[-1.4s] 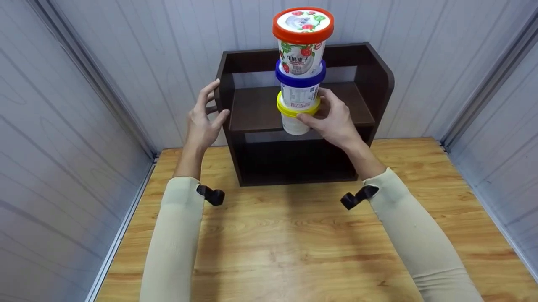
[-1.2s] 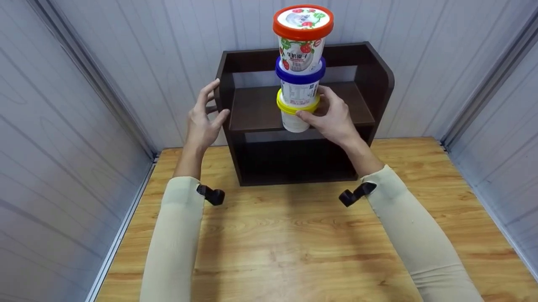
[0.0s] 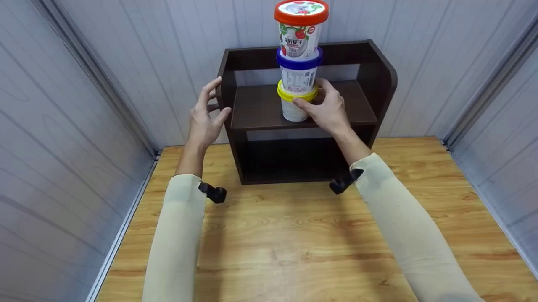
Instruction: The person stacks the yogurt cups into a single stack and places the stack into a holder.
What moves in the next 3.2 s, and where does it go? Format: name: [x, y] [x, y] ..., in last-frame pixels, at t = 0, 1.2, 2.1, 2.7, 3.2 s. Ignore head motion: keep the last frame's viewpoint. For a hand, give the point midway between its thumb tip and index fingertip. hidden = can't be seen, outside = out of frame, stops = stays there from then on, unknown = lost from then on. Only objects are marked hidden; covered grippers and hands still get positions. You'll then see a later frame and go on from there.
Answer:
left hand: [223, 92] [221, 94] [221, 103] [220, 125] [221, 151]
right hand: [298, 88] [299, 87] [313, 97] [321, 118] [333, 136]

